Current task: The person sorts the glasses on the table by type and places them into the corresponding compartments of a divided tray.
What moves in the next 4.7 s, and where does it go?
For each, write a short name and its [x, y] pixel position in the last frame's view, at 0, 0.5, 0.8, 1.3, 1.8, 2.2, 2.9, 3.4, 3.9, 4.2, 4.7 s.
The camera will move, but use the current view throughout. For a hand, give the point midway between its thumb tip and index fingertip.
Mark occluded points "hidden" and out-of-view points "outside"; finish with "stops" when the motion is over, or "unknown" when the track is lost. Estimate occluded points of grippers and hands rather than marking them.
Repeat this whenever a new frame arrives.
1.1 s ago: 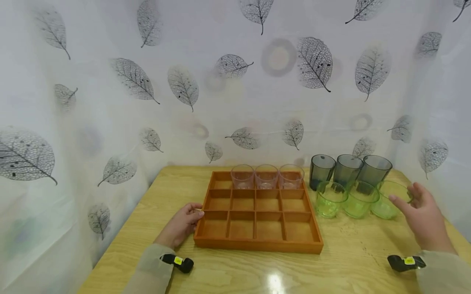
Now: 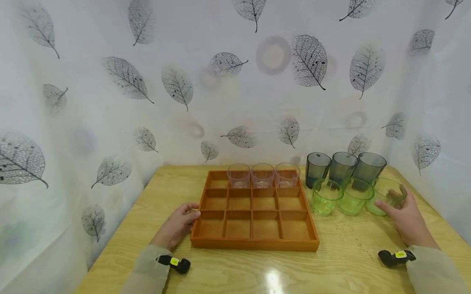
green translucent glass: [384, 197] [384, 196] [386, 196] [390, 191] [396, 182] [393, 172] [352, 160] [318, 161] [286, 166] [264, 169] [245, 182]
right hand: [390, 191] [388, 191] [389, 191] [393, 187] [399, 179] [396, 168] [357, 155] [319, 155] [286, 159] [265, 161] [245, 175]

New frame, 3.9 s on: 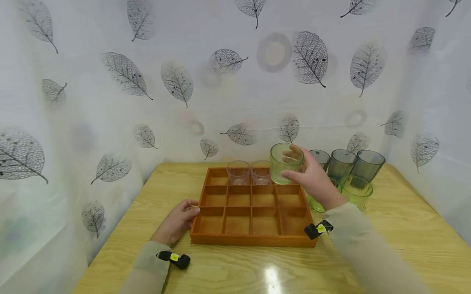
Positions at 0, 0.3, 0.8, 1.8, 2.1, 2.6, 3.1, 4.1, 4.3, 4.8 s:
green translucent glass: [286, 163] [264, 166] [245, 179] [240, 191] stops
right hand: [286, 157] [265, 159] [245, 173] [241, 187] [240, 188] [240, 187] [242, 183] [263, 166] [273, 163] [302, 158]

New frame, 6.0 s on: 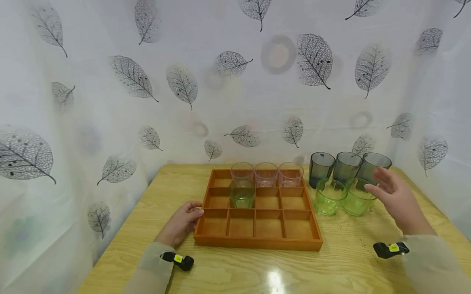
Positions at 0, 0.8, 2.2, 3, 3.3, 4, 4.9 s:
green translucent glass: [360, 197] [358, 197] [370, 187] [346, 166] [333, 165] [298, 166] [274, 189]
right hand: [374, 176] [366, 191] [372, 180] [351, 159] [337, 157] [300, 159] [274, 182]

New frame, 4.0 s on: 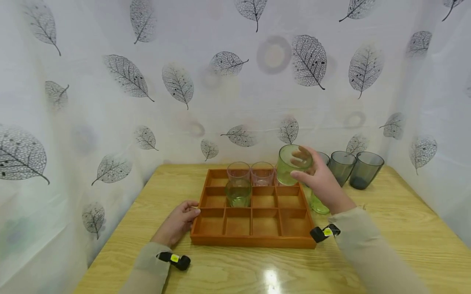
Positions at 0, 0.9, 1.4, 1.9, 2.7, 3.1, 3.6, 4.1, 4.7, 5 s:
green translucent glass: [294, 165] [270, 188] [266, 192] stops
right hand: [296, 158] [270, 181] [267, 188] [267, 189] [272, 183] [279, 177] [297, 169] [317, 167] [336, 171] [338, 176]

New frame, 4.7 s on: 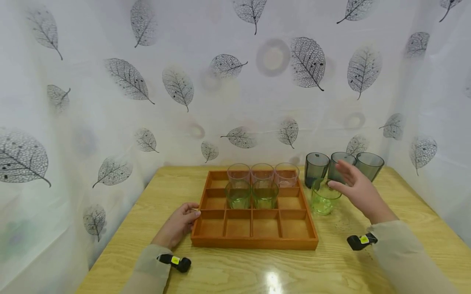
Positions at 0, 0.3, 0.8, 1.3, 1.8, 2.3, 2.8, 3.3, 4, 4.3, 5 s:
green translucent glass: [325, 197] [325, 197] [325, 197] [323, 198] [322, 198] [322, 198] [322, 194] [321, 180] [297, 184] [294, 190] [293, 194]
right hand: [336, 171] [337, 177] [334, 186] [329, 190] [326, 192] [324, 193] [326, 186] [322, 176] [300, 177] [297, 184] [295, 190]

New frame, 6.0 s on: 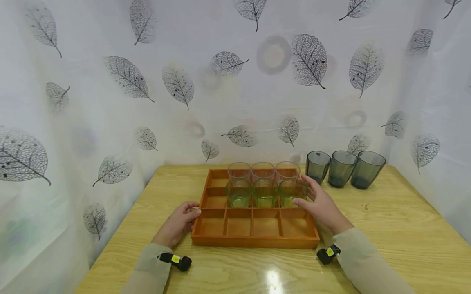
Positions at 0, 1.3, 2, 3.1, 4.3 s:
right hand: [298, 186] [314, 179] [334, 169] [378, 153] [371, 161]

